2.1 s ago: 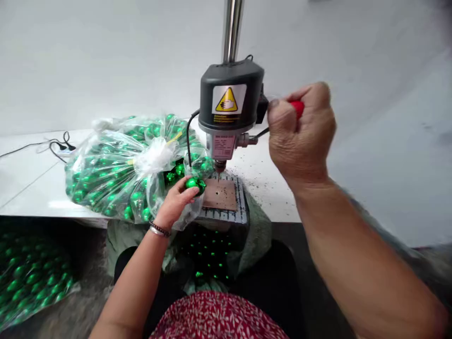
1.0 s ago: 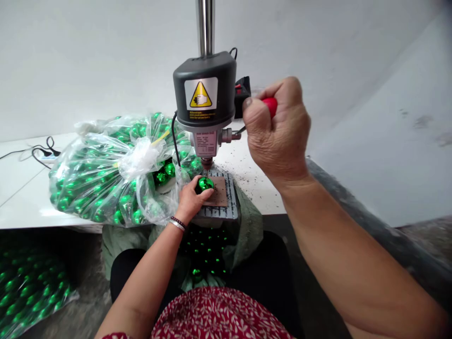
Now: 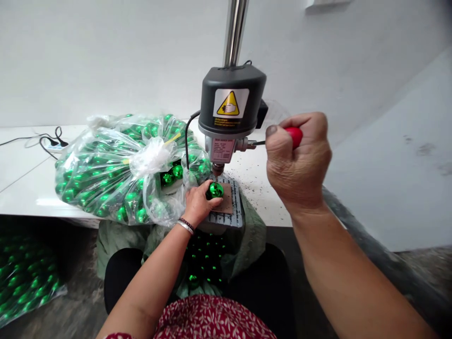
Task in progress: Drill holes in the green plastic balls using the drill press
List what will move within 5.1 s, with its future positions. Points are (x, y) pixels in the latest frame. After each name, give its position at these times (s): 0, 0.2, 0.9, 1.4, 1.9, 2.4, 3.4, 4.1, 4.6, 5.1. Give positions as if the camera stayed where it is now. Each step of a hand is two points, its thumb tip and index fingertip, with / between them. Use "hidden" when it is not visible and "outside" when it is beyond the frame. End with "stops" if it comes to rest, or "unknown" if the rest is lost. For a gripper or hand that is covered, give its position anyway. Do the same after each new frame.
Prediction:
drill press lever with red handle: (292, 137) (293, 137) (282, 165) (290, 148) (298, 105) (297, 108) (294, 107) (291, 139) (288, 154) (277, 178)
shiny green plastic ball: (215, 192) (215, 192) (215, 192) (215, 192) (202, 226) hidden hidden hidden hidden hidden
left hand: (220, 199)/(213, 182) (221, 199)/(213, 183) (220, 199)/(213, 184) (221, 199)/(214, 185) (204, 228)/(209, 210) (184, 176)/(184, 164) unknown
right hand: (271, 127)/(279, 131) (272, 129)/(278, 132) (268, 156)/(271, 156) (270, 141)/(272, 143) (276, 100)/(279, 108) (275, 99)/(279, 109) (273, 96)/(282, 106) (273, 128)/(279, 133) (271, 146)/(275, 150) (263, 167)/(266, 165)

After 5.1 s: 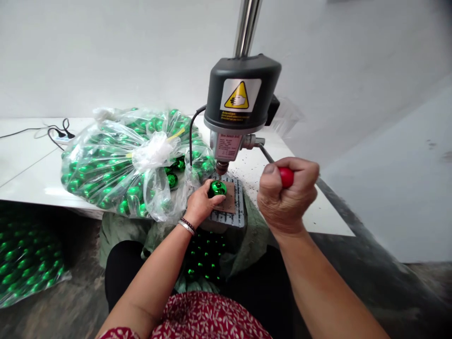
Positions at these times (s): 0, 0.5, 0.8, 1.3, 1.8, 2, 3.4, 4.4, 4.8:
drill press lever with red handle: (285, 177) (308, 131) (315, 96) (315, 99) (315, 96) (315, 98) (315, 100) stops
shiny green plastic ball: (218, 190) (217, 189) (214, 207) hidden hidden hidden hidden hidden hidden
shiny green plastic ball: hidden hidden hidden hidden (179, 171) (195, 179) (213, 187) stops
left hand: (223, 196)/(218, 183) (224, 197)/(218, 185) (216, 218)/(217, 201) (171, 178)/(174, 172) (183, 176)/(181, 168) (194, 180)/(197, 173) (218, 190)/(214, 184) stops
right hand: (271, 165)/(273, 163) (284, 126)/(284, 135) (289, 85)/(294, 99) (293, 87)/(288, 101) (292, 78)/(293, 101) (294, 78)/(292, 102) (293, 85)/(300, 102) (292, 85)/(304, 102) (290, 88)/(305, 102)

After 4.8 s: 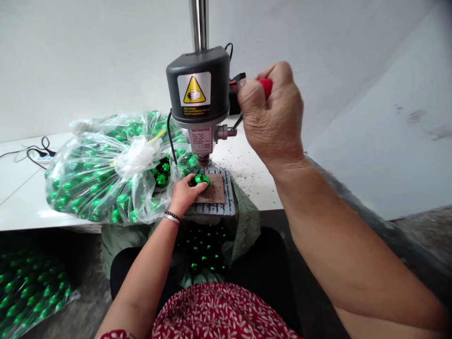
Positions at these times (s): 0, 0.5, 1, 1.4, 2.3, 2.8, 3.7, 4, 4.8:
drill press lever with red handle: (263, 89) (265, 100) (261, 129) (264, 134) hidden hidden (271, 91) (270, 94) (264, 93)
left hand: (206, 183)/(201, 180) (211, 189)/(204, 177) (212, 189)/(205, 179) (212, 191)/(205, 178) (214, 192)/(206, 180) (213, 192)/(206, 180) (163, 183)/(169, 175) (167, 184)/(164, 172) (198, 187)/(198, 178)
right hand: (243, 80)/(257, 91) (240, 94)/(250, 102) (243, 123)/(250, 129) (243, 128)/(251, 133) unknown

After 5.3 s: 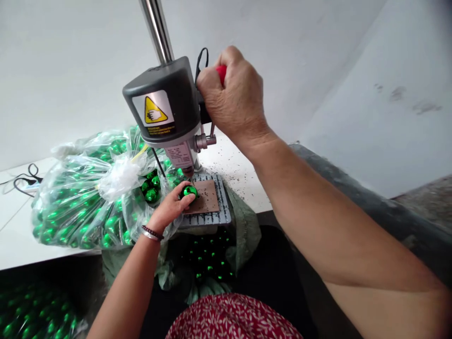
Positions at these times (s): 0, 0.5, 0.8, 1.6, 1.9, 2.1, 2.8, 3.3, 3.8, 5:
drill press lever with red handle: (220, 74) (220, 74) (221, 74) (229, 91) (231, 121) (235, 142) (236, 162) (237, 157) (227, 88) (228, 87)
shiny green plastic ball: (189, 194) (189, 193) (195, 193) (198, 193) (198, 193) (198, 194) (199, 194) (198, 194) (187, 220) (195, 258)
left hand: (195, 195)/(192, 185) (196, 199)/(190, 185) (199, 200)/(193, 182) (203, 199)/(198, 185) (203, 200)/(198, 184) (203, 201)/(197, 183) (203, 202)/(198, 185) (202, 202)/(197, 185) (186, 227)/(193, 209) (169, 220)/(173, 205)
right hand: (204, 68)/(216, 80) (203, 65)/(214, 79) (201, 67)/(220, 79) (212, 86)/(220, 97) (218, 117)/(223, 126) (218, 135)/(224, 141) (219, 155)/(224, 155) (218, 147)/(222, 147) (205, 78)/(217, 95) (209, 82)/(219, 92)

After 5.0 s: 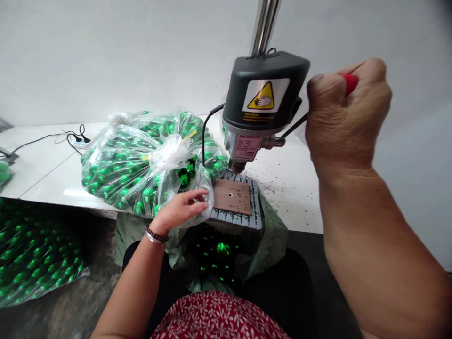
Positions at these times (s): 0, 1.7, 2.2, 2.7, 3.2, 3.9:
drill press lever with red handle: (347, 85) (346, 83) (342, 82) (339, 71) stops
shiny green plastic ball: (184, 179) hidden (225, 186) (228, 187) (227, 186) (234, 190)
right hand: (322, 76)/(332, 89) (318, 74)/(334, 87) (317, 71)/(339, 84) (321, 59)/(341, 74) (318, 61)/(338, 77) (319, 61)/(338, 77)

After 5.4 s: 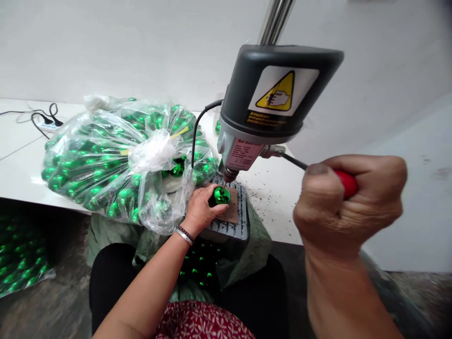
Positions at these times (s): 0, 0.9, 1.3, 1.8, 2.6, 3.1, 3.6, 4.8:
drill press lever with red handle: (344, 184) (371, 84) (370, 85) (373, 85) (372, 82) (369, 84) (371, 81) (369, 80)
shiny green plastic ball: (220, 198) (218, 204) (204, 243) hidden hidden hidden hidden hidden
shiny green plastic ball: hidden hidden hidden hidden (210, 203) (201, 204) (204, 186) (215, 194)
left hand: (224, 206)/(221, 189) (224, 215)/(220, 197) (206, 252)/(210, 219) (181, 173)/(182, 163) (213, 211)/(211, 193) (201, 214)/(207, 195) (214, 188)/(204, 178) (218, 203)/(218, 184)
right hand: (315, 171)/(316, 177) (341, 73)/(341, 99) (345, 74)/(331, 99) (347, 69)/(334, 97) (345, 65)/(350, 93) (340, 68)/(352, 91) (342, 66)/(359, 88) (340, 63)/(364, 86)

